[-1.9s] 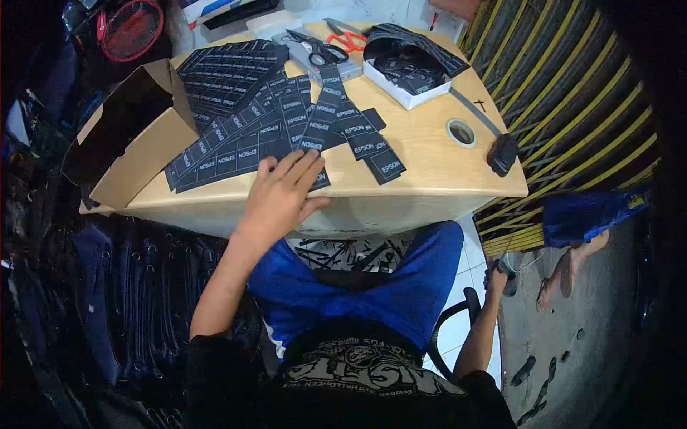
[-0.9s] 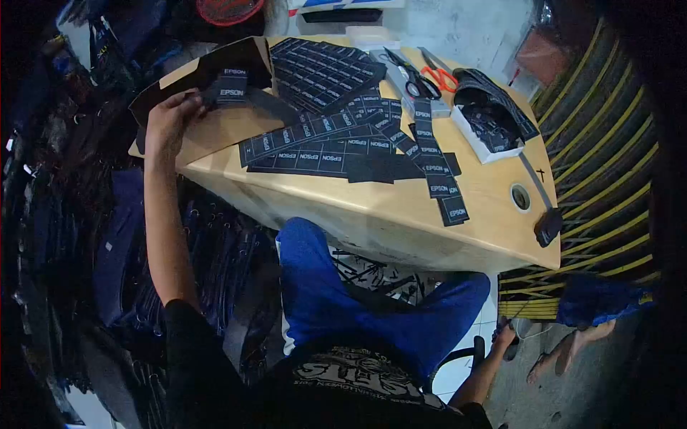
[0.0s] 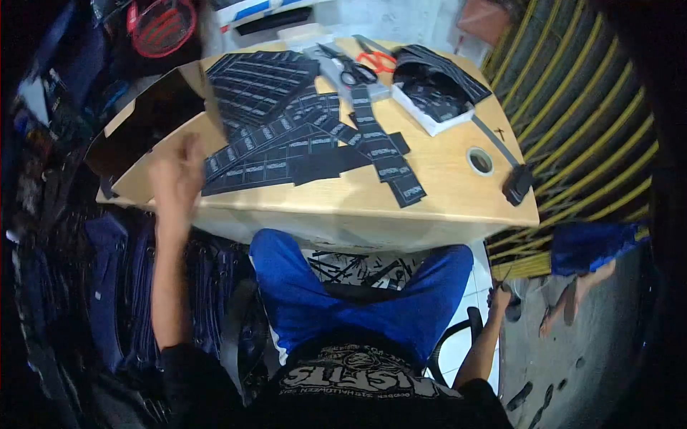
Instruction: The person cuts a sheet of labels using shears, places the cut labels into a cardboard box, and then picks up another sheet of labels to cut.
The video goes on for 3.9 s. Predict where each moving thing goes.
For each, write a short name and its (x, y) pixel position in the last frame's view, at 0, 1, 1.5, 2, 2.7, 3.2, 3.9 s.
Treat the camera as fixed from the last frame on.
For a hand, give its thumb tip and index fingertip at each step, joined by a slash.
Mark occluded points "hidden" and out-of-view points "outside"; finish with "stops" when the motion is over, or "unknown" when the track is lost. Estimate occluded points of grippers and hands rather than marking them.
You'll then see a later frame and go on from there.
black EPSON label strip: (380, 150) (397, 182) (380, 135) (197, 119) hidden hidden hidden
black EPSON label strip: (349, 135) (349, 135) (349, 135) (349, 135) (349, 135) (349, 135) (360, 184)
plain black strip: (346, 159) (349, 185) (358, 180) (358, 180) (358, 180) (358, 180) (356, 196)
left hand: (196, 142)/(194, 138) (388, 218)/(415, 203) (375, 144)/(375, 130) (164, 127)/(173, 129) (131, 100)/(136, 92) (178, 125)/(191, 116) (360, 224)/(388, 200)

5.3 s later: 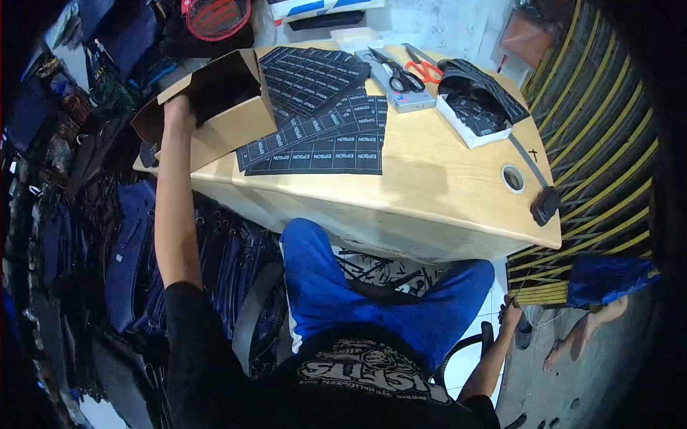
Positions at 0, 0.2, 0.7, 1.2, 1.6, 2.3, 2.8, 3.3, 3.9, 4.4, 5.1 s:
folded black label sheets: hidden hidden hidden hidden hidden hidden hidden (475, 89) (475, 89) (476, 92) (455, 86)
left hand: (183, 82)/(189, 78) (187, 105)/(193, 101) (144, 127)/(128, 112) (114, 58)/(109, 53) (136, 69)/(138, 70) (157, 97)/(170, 99) (142, 103)/(149, 106) (382, 44)/(381, 38) (491, 87)/(492, 82) (466, 82)/(473, 68) (430, 73)/(446, 64)
right hand: (509, 298)/(505, 298) (502, 298)/(501, 304) (524, 269)/(521, 273) (494, 293)/(498, 284) (489, 273)/(492, 269) (499, 281)/(497, 282) (505, 299)/(500, 304) (515, 296)/(508, 307) (512, 298)/(509, 306) (515, 294)/(513, 302) (514, 294)/(512, 301)

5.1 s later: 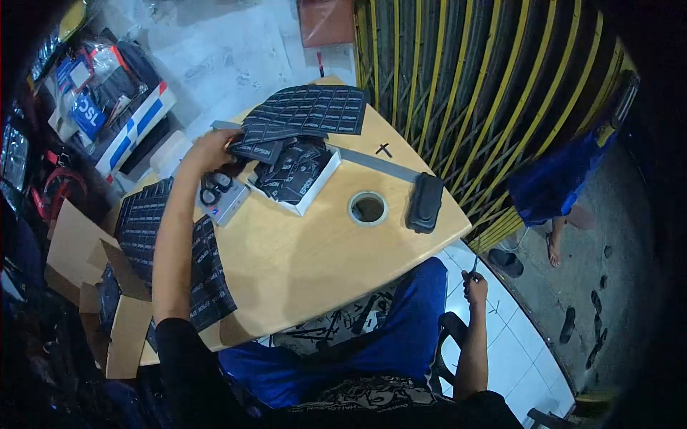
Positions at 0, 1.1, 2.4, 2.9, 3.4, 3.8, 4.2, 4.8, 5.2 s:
black EPSON label sheet: (311, 109) (319, 71) (261, 279) (256, 268) (257, 267) (259, 268) (265, 270) (268, 273) (270, 275)
large black-handled shears: (473, 272) (478, 269) (342, 318) (327, 296) (331, 293) (373, 353) (354, 376) (340, 370) (338, 366)
left hand: (228, 158)/(240, 133) (307, 42)/(296, 48) (301, 334)/(291, 316) (291, 324)/(278, 305) (293, 336)/(312, 332) (295, 330)/(310, 332) (304, 332)/(315, 335) (302, 337)/(315, 340) (305, 338)/(315, 342)
right hand: (463, 271)/(467, 276) (468, 267)/(469, 272) (317, 333)/(327, 308) (307, 315)/(327, 294) (314, 311)/(327, 294) (360, 379)/(364, 358) (346, 404)/(350, 387) (331, 391)/(338, 379) (327, 388)/(336, 376)

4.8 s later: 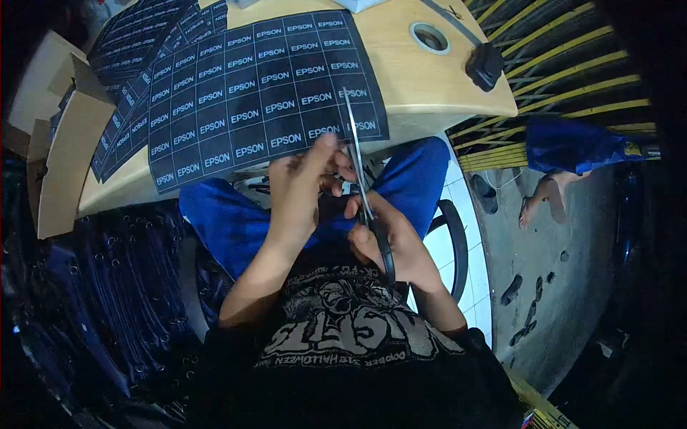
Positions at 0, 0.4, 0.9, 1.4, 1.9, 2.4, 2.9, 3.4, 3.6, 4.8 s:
black EPSON label sheet: (263, 93) (264, 97) (268, 98) (269, 99) (268, 100) (265, 101) (263, 103) (264, 105) (263, 107) (246, 120)
large black-handled shears: (365, 204) (360, 198) (362, 198) (362, 199) (361, 197) (359, 194) (358, 191) (359, 191) (358, 189) (358, 172)
left hand: (329, 136)/(342, 149) (333, 139)/(342, 153) (340, 144)/(345, 150) (342, 148)/(347, 154) (342, 147)/(344, 157) (342, 150)/(343, 161) (342, 151)/(345, 158) (342, 154)/(342, 163) (342, 153)/(342, 162) (342, 164)/(338, 154)
right hand: (349, 233)/(353, 220) (341, 228)/(349, 216) (341, 227)/(348, 210) (340, 227)/(350, 207) (339, 224)/(351, 207) (336, 220)/(345, 205) (335, 217)/(343, 203) (334, 214)/(341, 200) (333, 211)/(339, 196) (341, 198)/(342, 193)

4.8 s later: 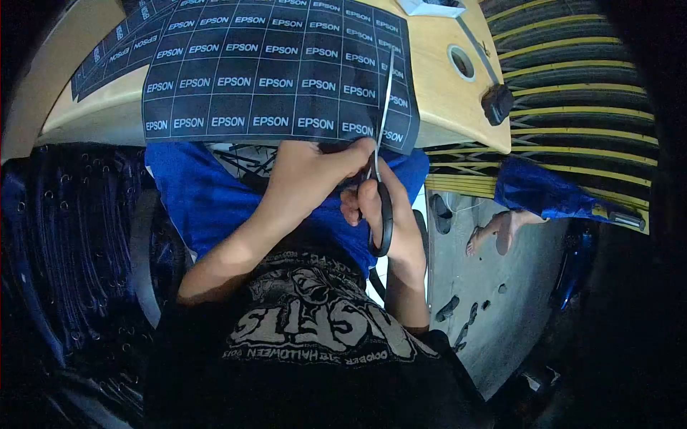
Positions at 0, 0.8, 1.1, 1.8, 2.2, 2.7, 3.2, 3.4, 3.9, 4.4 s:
large black-handled shears: (378, 161) (375, 153) (375, 153) (376, 149) (376, 146) (373, 142) (372, 138) (371, 137) (371, 132) (370, 129)
left hand: (367, 148)/(364, 137) (360, 148)/(358, 131) (364, 153)/(362, 139) (362, 150)/(362, 148) (360, 151)/(360, 152) (356, 155)/(357, 151) (355, 153)/(356, 153) (353, 152)/(353, 155) (352, 155)/(352, 159) (351, 154)/(352, 162)
right hand: (357, 182)/(351, 178) (350, 175)/(345, 167) (358, 167)/(347, 169) (360, 159)/(346, 162) (363, 154)/(345, 163) (361, 149)/(343, 162) (354, 146)/(341, 158) (358, 141)/(342, 163) (357, 137)/(343, 163) (350, 135)/(341, 154)

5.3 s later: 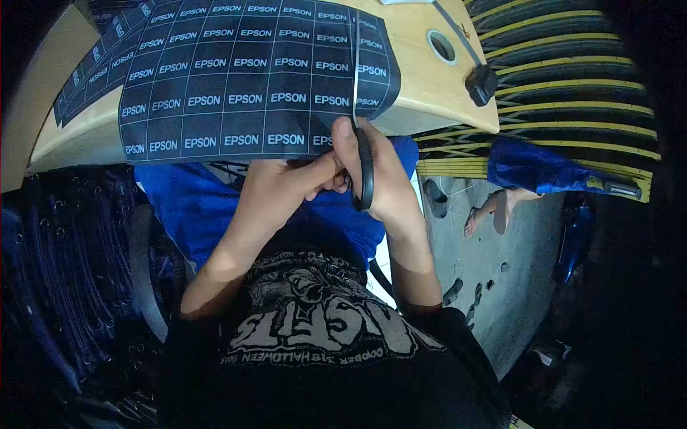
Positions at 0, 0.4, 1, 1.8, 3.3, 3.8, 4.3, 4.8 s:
black EPSON label sheet: (252, 75) (250, 79) (248, 81) (248, 85) (263, 75) (273, 84) (260, 87) (249, 103)
large black-handled shears: (355, 116) (354, 113) (353, 107) (351, 100) (363, 106) (374, 120) (354, 130) (350, 128)
left hand: (335, 153)/(337, 158) (338, 153)/(338, 159) (339, 156)/(340, 161) (339, 162)/(339, 162) (328, 110)/(330, 95) (327, 177)/(319, 152) (297, 140)/(295, 119) (306, 170)/(298, 138)
right hand: (333, 123)/(330, 144) (334, 121)/(329, 138) (334, 113)/(324, 129) (331, 102)/(326, 120) (346, 108)/(336, 124) (360, 124)/(347, 144) (336, 141)/(328, 152) (330, 141)/(322, 138)

